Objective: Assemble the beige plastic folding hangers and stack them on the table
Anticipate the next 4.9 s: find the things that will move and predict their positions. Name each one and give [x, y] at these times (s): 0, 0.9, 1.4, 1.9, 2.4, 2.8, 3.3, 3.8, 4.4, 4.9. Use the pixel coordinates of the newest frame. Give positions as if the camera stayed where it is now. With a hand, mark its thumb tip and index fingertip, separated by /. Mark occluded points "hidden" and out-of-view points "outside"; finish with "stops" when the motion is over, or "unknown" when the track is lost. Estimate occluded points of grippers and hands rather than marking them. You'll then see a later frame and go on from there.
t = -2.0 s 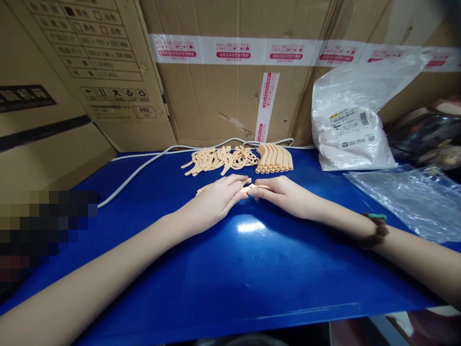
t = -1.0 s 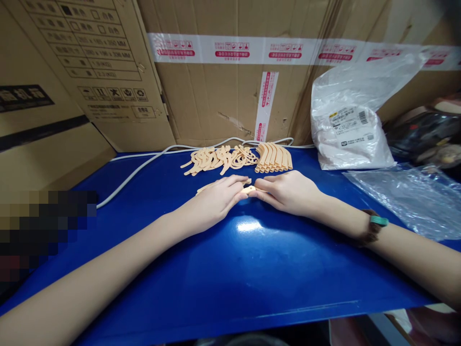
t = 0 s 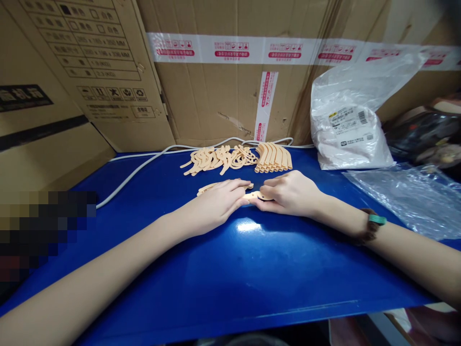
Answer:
beige plastic folding hanger: [250, 196] [246, 221] [241, 226] [240, 227] [236, 227] [233, 228] [233, 228] [232, 228] [236, 205] [233, 201]
left hand: [249, 199]/[255, 190] [236, 193]/[239, 181] [236, 191]/[240, 181] [238, 190]/[240, 181] [238, 191]/[241, 183] [237, 192]/[240, 183] [237, 193]/[241, 183] [237, 193]/[241, 184] [242, 197]/[245, 185] [229, 186]/[244, 188]
right hand: [252, 202]/[270, 201] [253, 241]/[265, 219] [252, 247]/[239, 224] [252, 258]/[249, 209] [248, 267]/[241, 231] [246, 262]/[238, 236] [248, 255]/[233, 232] [249, 252]/[230, 230] [256, 213]/[239, 203] [256, 203]/[242, 195]

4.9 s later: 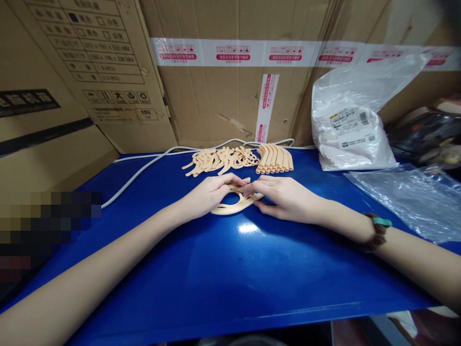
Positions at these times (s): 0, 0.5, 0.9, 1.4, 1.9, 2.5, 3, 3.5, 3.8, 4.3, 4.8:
beige plastic folding hanger: [234, 202] [241, 208] [248, 209] [242, 200] [204, 192] [205, 184] [205, 184] [212, 182] [201, 182] stops
left hand: [230, 187]/[244, 189] [229, 199]/[247, 181] [233, 210]/[251, 184] [231, 211]/[237, 177] [193, 205]/[198, 181] [199, 194]/[195, 183] [197, 194]/[195, 182] [222, 188]/[222, 181] [247, 204]/[252, 195] stops
right hand: [257, 204]/[243, 196] [261, 192]/[248, 183] [252, 201]/[252, 195] [251, 223]/[241, 193] [251, 218]/[243, 192] [251, 218]/[243, 194] [251, 218]/[243, 194] [251, 218]/[243, 192] [262, 185]/[259, 184] [272, 160]/[271, 162] [250, 151]/[252, 152]

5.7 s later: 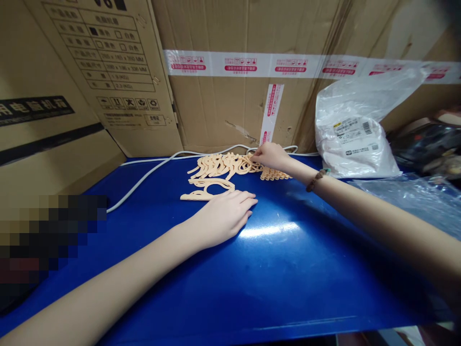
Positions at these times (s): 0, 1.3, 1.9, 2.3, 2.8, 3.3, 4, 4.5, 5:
beige plastic hanger hook: [254, 157] [260, 179] [254, 210] [254, 213] [253, 216] [254, 219] [246, 219] [250, 201] [273, 189]
curved beige hanger arm: hidden hidden [291, 164] [291, 164] [292, 164] [306, 179] [282, 213] [249, 221] [249, 221]
left hand: [251, 211]/[257, 203] [252, 196]/[245, 204] [255, 207]/[248, 217] [251, 207]/[243, 217] [248, 210]/[242, 219] [246, 214]/[241, 219] [236, 221]/[234, 224] [246, 210]/[241, 212] [260, 200]/[254, 210]
right hand: [252, 158]/[255, 161] [266, 190]/[268, 192] [263, 223]/[264, 225] [281, 171]/[279, 172] [293, 164]/[293, 158] [307, 179]/[308, 184] [284, 211]/[286, 216] [260, 192]/[258, 191] [263, 192]/[258, 193]

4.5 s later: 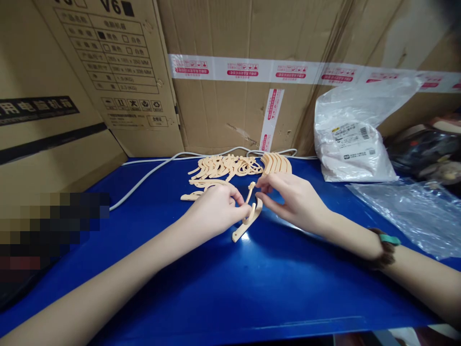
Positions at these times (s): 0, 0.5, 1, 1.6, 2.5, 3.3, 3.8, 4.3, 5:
beige plastic hanger hook: [250, 202] [273, 191] [274, 182] stops
curved beige hanger arm: [248, 222] [248, 222] [253, 218] [254, 214] [250, 213] [253, 213] [253, 210] [251, 205] [244, 208]
left hand: [246, 211]/[241, 213] [260, 201]/[253, 211] [255, 207]/[251, 212] [264, 224]/[259, 217] [252, 214]/[249, 217] [252, 215]/[249, 219] [254, 213]/[249, 216] [253, 205]/[251, 211] [258, 207]/[255, 209]
right hand: [260, 194]/[257, 192] [262, 194]/[257, 194] [267, 181]/[267, 196] [267, 186]/[258, 188] [264, 190]/[262, 188] [265, 189]/[262, 188] [265, 189]/[264, 187] stops

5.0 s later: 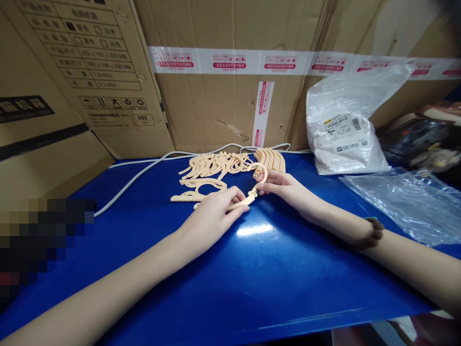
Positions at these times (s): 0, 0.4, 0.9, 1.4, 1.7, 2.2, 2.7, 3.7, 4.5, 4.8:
curved beige hanger arm: [234, 207] [234, 207] [234, 206] [234, 207] [238, 206] [243, 203] [242, 203] [243, 203] [245, 207] [245, 207]
left hand: [249, 206]/[247, 207] [246, 208]/[253, 202] [244, 206]/[246, 203] [247, 209]/[250, 203] [250, 207]/[248, 205] [251, 210]/[242, 206] [249, 209]/[240, 206] [251, 211]/[246, 202] [253, 213]/[249, 205] [252, 215]/[247, 208]

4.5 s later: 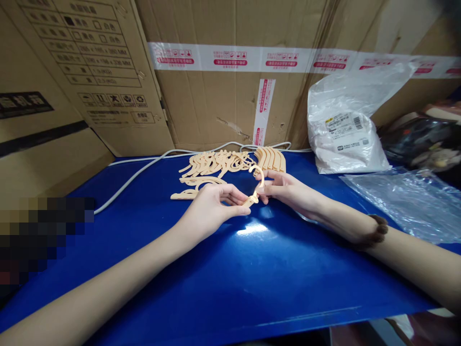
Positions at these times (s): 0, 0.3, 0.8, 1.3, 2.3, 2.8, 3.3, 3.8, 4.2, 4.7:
beige plastic hanger hook: [261, 182] [261, 181] [261, 183] [260, 184] [249, 183] [246, 183] [245, 184] [245, 182] [243, 179] [242, 179]
curved beige hanger arm: [245, 205] [245, 205] [245, 208] [245, 208] [226, 227] [221, 226] stops
curved beige hanger arm: [282, 160] [282, 160] [282, 160] [282, 160] [282, 160] [281, 160] [282, 161] [285, 164] [290, 167] [270, 178]
left hand: [253, 211]/[249, 204] [252, 213]/[247, 206] [253, 215]/[250, 204] [253, 215]/[246, 202] [251, 217]/[250, 206] [252, 209]/[249, 201] [254, 211]/[248, 204] [251, 204]/[248, 203] [248, 195]/[249, 200] [249, 195]/[249, 200]
right hand: [257, 192]/[257, 179] [255, 191]/[258, 178] [257, 196]/[250, 168] [257, 197]/[246, 165] [277, 157]/[272, 152] [281, 160]/[285, 158] [282, 163]/[286, 157] unknown

